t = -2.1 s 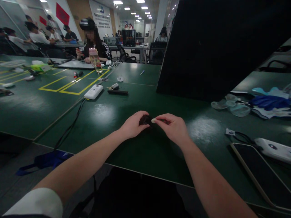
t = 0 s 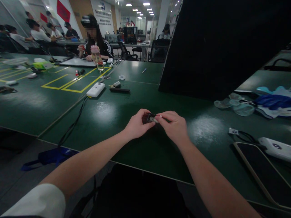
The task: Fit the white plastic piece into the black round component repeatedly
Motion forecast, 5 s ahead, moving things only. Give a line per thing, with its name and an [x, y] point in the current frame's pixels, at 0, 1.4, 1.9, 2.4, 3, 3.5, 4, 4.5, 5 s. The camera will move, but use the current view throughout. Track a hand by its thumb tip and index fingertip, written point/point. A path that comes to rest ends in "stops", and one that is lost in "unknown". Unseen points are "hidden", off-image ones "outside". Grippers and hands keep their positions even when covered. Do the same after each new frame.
black rounded plastic housing: [149, 119] hidden hidden [159, 109] [144, 109] [147, 119] [149, 117] [148, 119] [148, 121]
small white plastic wheel: [151, 119] hidden [106, 114] [162, 125] [159, 117] [151, 119] [150, 116] [150, 119] [150, 121]
white plastic piece with pointed tip: [156, 120] [106, 113] [106, 113] [106, 113] [106, 113] [106, 113] [106, 113] [131, 116] [156, 119]
left hand: [155, 123]/[151, 115] [99, 114]/[105, 108] unknown
right hand: [158, 117]/[156, 117] [160, 118]/[163, 122] [157, 121]/[159, 123] [155, 127]/[159, 119] [160, 118]/[160, 121] [153, 118]/[150, 117] [164, 123]/[159, 116] [166, 113]/[163, 114] [162, 116]/[158, 117]

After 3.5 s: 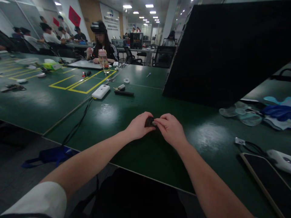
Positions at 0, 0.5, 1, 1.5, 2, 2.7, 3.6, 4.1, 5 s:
black rounded plastic housing: [150, 122] [152, 121] [151, 122] [151, 125] [151, 123] [97, 109] [124, 102] [158, 114] [150, 118]
small white plastic wheel: [154, 123] [153, 120] [153, 123] [152, 125] [151, 123] hidden hidden [163, 125] [164, 121]
white plastic piece with pointed tip: [109, 115] [109, 115] [133, 119] [161, 123] [158, 124] [104, 108] hidden hidden hidden
left hand: [154, 128]/[152, 118] [153, 125]/[150, 116] [152, 128]/[151, 118] [154, 130]/[152, 120] [153, 128]/[151, 119] [95, 112]/[102, 106] [126, 103]/[121, 99] [157, 111]/[155, 110] [150, 121]/[151, 112]
right hand: [156, 122]/[153, 121] [167, 128]/[162, 121] [169, 118]/[166, 119] [166, 121]/[161, 121] [168, 119]/[164, 121] [162, 123]/[160, 133] [159, 126]/[160, 131] [163, 129]/[162, 126] [164, 122]/[164, 123]

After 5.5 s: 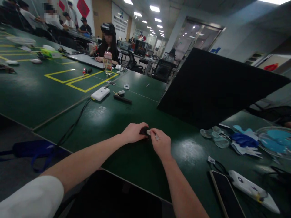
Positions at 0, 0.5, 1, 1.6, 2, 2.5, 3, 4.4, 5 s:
black rounded plastic housing: [145, 131] [144, 130] [145, 132] [145, 132] [141, 127] [143, 131] [143, 132] [131, 113] [139, 120]
small white plastic wheel: [149, 132] [148, 130] [146, 133] [147, 134] [142, 127] [145, 133] [145, 133] hidden [157, 139]
white plastic piece with pointed tip: [157, 137] [157, 137] [157, 137] [157, 137] [164, 143] [163, 150] [158, 148] hidden hidden
left hand: [146, 136]/[148, 127] [146, 135]/[147, 127] [146, 137]/[149, 130] [146, 138]/[148, 128] [142, 131]/[142, 121] [144, 137]/[146, 128] [144, 137]/[146, 128] [132, 116]/[132, 110] [141, 123]/[139, 115]
right hand: [152, 132]/[150, 131] [152, 133]/[149, 131] [148, 133]/[149, 134] [155, 132]/[160, 126] [158, 135]/[157, 130] [152, 136]/[150, 134] [165, 129]/[163, 140] [149, 142]/[153, 135] [155, 141]/[156, 135]

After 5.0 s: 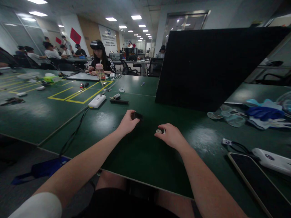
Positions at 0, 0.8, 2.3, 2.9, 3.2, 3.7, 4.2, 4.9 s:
black rounded plastic housing: [136, 116] [146, 128] [147, 127] [146, 127] stops
small white plastic wheel: [159, 131] [148, 129] stops
white plastic piece with pointed tip: hidden hidden [155, 121] [150, 127] [148, 127] [151, 127] [151, 126] [151, 129]
left hand: [138, 118]/[136, 112] [148, 133]/[151, 124] [147, 132]/[146, 123] stops
right hand: [157, 134]/[158, 128] [151, 128]/[150, 129] [159, 119]/[158, 116] [154, 127]/[153, 123] [154, 129]/[153, 127] [154, 126]/[153, 126] [154, 127]/[153, 126] [154, 127]/[157, 125]

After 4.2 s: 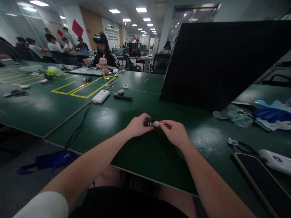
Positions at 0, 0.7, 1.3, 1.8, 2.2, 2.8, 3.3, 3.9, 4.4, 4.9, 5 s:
black rounded plastic housing: [149, 122] [150, 124] [150, 124] [150, 124] [149, 122] [149, 123] [132, 114] [123, 109] [116, 104] [150, 110] [145, 107]
small white plastic wheel: [151, 124] [152, 125] [152, 125] [152, 125] [151, 124] [152, 124] [134, 115] hidden hidden [154, 132] [155, 131]
white plastic piece with pointed tip: [157, 124] [157, 126] [159, 125] [159, 126] [157, 126] [157, 126] [139, 116] [166, 132] stops
left hand: [152, 129]/[151, 120] [153, 130]/[152, 121] [153, 130]/[151, 121] [153, 130]/[152, 120] [152, 129]/[151, 120] [151, 129]/[152, 119] [134, 119]/[133, 111] [97, 114]/[104, 107] [118, 104]/[114, 101] [150, 106]/[149, 107] [143, 104]/[144, 105]
right hand: [160, 125]/[158, 124] [160, 125]/[162, 123] [164, 122]/[165, 119] [164, 121]/[165, 126] [162, 125]/[159, 125] [160, 121]/[163, 133] [177, 112]/[172, 126] [164, 121]/[167, 129] [158, 127]/[161, 130] [157, 133]/[158, 130] [156, 133]/[157, 129]

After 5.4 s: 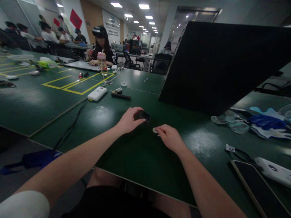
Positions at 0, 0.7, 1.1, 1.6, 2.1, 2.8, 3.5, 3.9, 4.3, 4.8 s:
black rounded plastic housing: [143, 116] [148, 127] [150, 126] [148, 126] [147, 125] [147, 126] [147, 126] [127, 117] [93, 111] [88, 100]
small white plastic wheel: [155, 130] [151, 128] [150, 126] [149, 127] [149, 126] [150, 128] [149, 128] [130, 117] [112, 115] [91, 113]
white plastic piece with pointed tip: [167, 139] [167, 139] [167, 139] [164, 125] [156, 128] [157, 130] [156, 131] [137, 119] [100, 111] [98, 112]
left hand: [144, 120]/[143, 111] [151, 134]/[153, 124] [148, 131]/[149, 121] [149, 131]/[148, 121] [149, 132]/[148, 122] [149, 133]/[149, 123] [149, 133]/[149, 122] [130, 122]/[129, 113] [90, 116]/[98, 108] [91, 101]/[84, 95]
right hand: [157, 129]/[154, 131] [155, 128]/[152, 128] [160, 139]/[161, 131] [162, 126]/[161, 123] [159, 129]/[158, 127] [159, 131]/[160, 128] [163, 124]/[167, 139] [167, 120]/[169, 135] [159, 125]/[163, 135] [157, 129]/[160, 135]

